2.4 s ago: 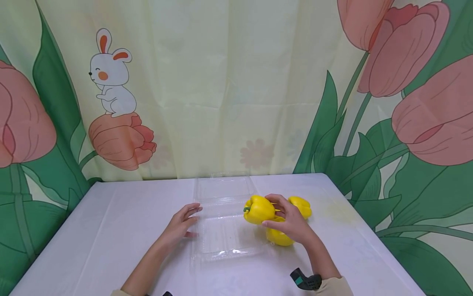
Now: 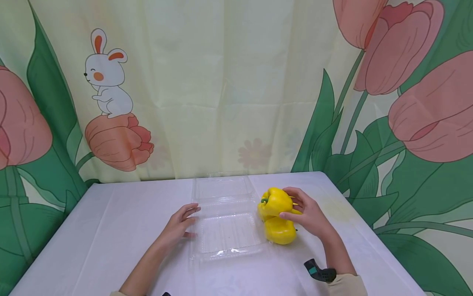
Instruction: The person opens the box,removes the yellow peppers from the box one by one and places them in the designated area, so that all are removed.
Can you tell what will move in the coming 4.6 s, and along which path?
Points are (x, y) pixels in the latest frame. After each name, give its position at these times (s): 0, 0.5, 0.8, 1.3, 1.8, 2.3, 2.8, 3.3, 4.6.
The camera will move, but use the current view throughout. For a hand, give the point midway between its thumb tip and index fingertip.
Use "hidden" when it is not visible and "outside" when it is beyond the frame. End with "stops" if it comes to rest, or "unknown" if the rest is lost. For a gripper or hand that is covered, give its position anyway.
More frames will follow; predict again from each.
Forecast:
yellow bell pepper: (277, 202) (280, 201) (282, 202) (284, 201) (286, 201) (288, 202) (293, 203) (297, 204) (307, 211)

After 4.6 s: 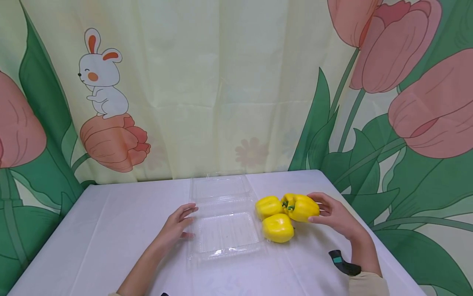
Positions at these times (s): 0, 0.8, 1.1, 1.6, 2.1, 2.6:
yellow bell pepper: (304, 209) (309, 213) (310, 215) (309, 222) (307, 225) hidden
right hand: (311, 207) (316, 211) (316, 214) (314, 219) (312, 222) unknown

